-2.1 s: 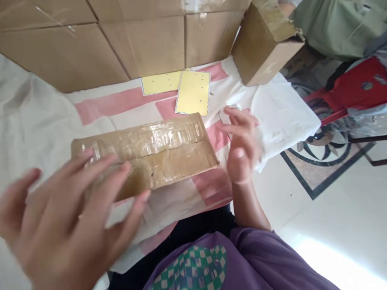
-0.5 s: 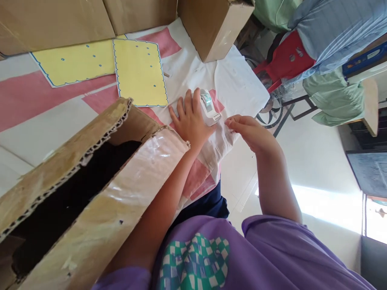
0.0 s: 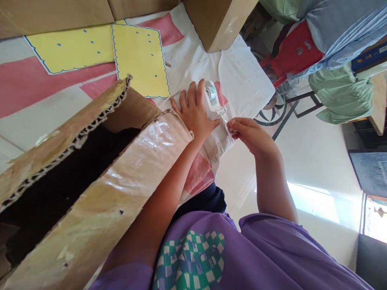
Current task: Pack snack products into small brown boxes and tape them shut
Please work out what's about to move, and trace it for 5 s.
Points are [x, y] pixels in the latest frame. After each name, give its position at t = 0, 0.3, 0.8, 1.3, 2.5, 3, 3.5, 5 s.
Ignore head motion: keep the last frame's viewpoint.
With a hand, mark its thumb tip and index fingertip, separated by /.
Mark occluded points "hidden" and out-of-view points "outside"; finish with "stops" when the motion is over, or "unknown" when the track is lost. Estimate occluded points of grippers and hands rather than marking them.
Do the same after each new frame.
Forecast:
strip of clear tape: [226, 118] [231, 120] [236, 131] [244, 145] [300, 167] [286, 206] [310, 251] hidden
left hand: [221, 116]/[205, 80] [218, 116]/[204, 82] [219, 118]/[207, 82] [217, 118]/[209, 84] [227, 119]/[212, 89] [256, 177]/[256, 153] unknown
right hand: [226, 123]/[233, 131] [235, 132]/[242, 140] [245, 148]/[252, 156] [266, 179]/[273, 188] [357, 215]/[347, 222] [313, 229]/[306, 228] [311, 231]/[307, 226] [247, 213]/[248, 209]

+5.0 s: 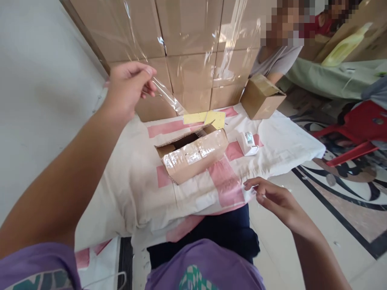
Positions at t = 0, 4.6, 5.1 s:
small brown cardboard box: [192, 153] [191, 166] [199, 184]
strip of clear tape: [197, 129] [194, 161] [205, 178]
right hand: [256, 195]/[261, 203] [230, 165]/[236, 139] [235, 205]/[238, 149]

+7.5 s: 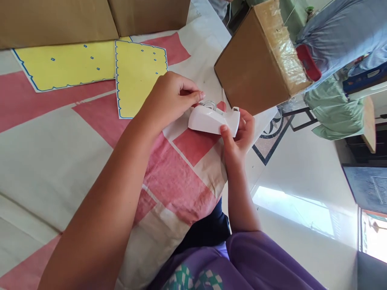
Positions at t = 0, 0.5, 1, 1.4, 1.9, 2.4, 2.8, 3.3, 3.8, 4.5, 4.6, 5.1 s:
white tape dispenser: [213, 119] [213, 121] [210, 125] [213, 126] [216, 127] [217, 127] [212, 123] [212, 116] [216, 113] [216, 113] [216, 114] [220, 115]
left hand: [209, 94]/[202, 103] [204, 100]/[208, 104] [211, 108]/[201, 106] [203, 110]/[198, 107] [198, 112]/[194, 107] [201, 115]/[196, 111] [198, 116]/[192, 110] [203, 117]/[189, 110] [200, 119]/[190, 110] [202, 123]/[196, 116] [202, 123]/[196, 116] [212, 118]/[206, 116]
right hand: [222, 127]/[235, 110] [223, 126]/[235, 111] [213, 138]/[236, 115] [210, 141]/[238, 115] [206, 146]/[237, 119] [207, 148]/[237, 120] [208, 149]/[235, 119] [209, 146]/[228, 118] [209, 143]/[221, 122] [212, 135]/[215, 123] [213, 135]/[215, 125] [215, 129]/[213, 122]

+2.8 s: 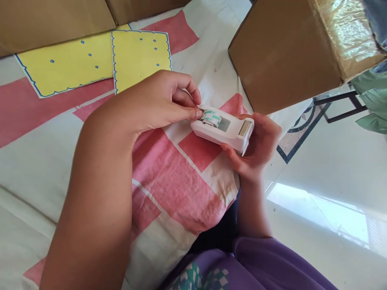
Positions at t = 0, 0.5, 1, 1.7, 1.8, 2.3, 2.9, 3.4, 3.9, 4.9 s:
white tape dispenser: [221, 129] [223, 126] [224, 127] [224, 129] [224, 129] [223, 129] [224, 135] [224, 133] [225, 135] [224, 137]
left hand: [205, 115]/[198, 108] [211, 116]/[195, 108] [208, 118]/[196, 108] [210, 123]/[203, 114] [210, 124]/[203, 115] [223, 117]/[216, 114] [223, 125]/[219, 130] [219, 130]/[222, 125] [227, 129]/[222, 131] [218, 130]/[224, 131]
right hand: [217, 154]/[254, 117] [219, 152]/[244, 117] [219, 148]/[235, 122] [223, 137]/[227, 123] [224, 137]/[227, 125] [227, 131]/[224, 123] [227, 133]/[223, 121] [228, 132]/[222, 122] [223, 134]/[220, 117] [226, 134]/[220, 118]

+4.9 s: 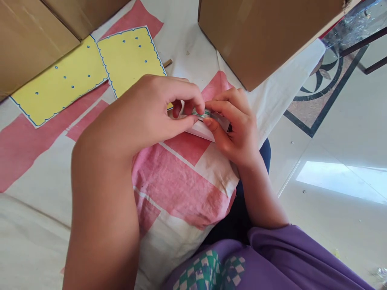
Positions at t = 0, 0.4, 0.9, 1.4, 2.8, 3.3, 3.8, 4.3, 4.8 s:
left hand: [193, 118]/[199, 117] [201, 113]/[194, 124] [197, 115]/[198, 125] [190, 113]/[192, 119] [191, 115]/[193, 122] [191, 119]/[194, 123] [198, 121]/[197, 124] [200, 120]/[190, 124] [197, 112]/[191, 121]
right hand: [204, 120]/[193, 104] [203, 120]/[194, 107] [203, 119]/[198, 111] [208, 116]/[200, 112] [208, 118]/[201, 115] [207, 118]/[204, 116] [208, 120]/[203, 116] [209, 120]/[203, 115] [207, 120]/[201, 112]

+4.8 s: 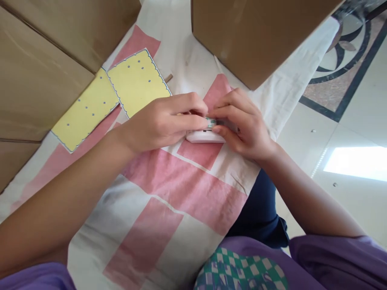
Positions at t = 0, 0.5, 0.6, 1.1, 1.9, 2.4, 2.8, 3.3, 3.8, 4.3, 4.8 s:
white tape dispenser: [207, 131] [204, 125] [203, 123] [207, 123] [206, 120] [207, 117] [206, 116] [205, 116] [210, 117] [211, 126] [210, 125]
left hand: [202, 123]/[197, 131] [197, 126]/[199, 129] [197, 130]/[202, 123] [201, 136]/[199, 131] [204, 129]/[201, 126] [204, 129]/[203, 129] [204, 122]/[206, 123] [203, 121]/[203, 121] [203, 117]/[203, 128] [195, 117]/[197, 122] [193, 119]/[193, 124]
right hand: [212, 130]/[205, 122] [213, 126]/[205, 117] [213, 125]/[205, 115] [211, 125]/[202, 116] [211, 124]/[203, 113] [210, 124]/[203, 111] [209, 124]/[205, 111] [207, 122]/[206, 112] [211, 124]/[207, 112] [214, 123]/[207, 118] [214, 118]/[207, 116]

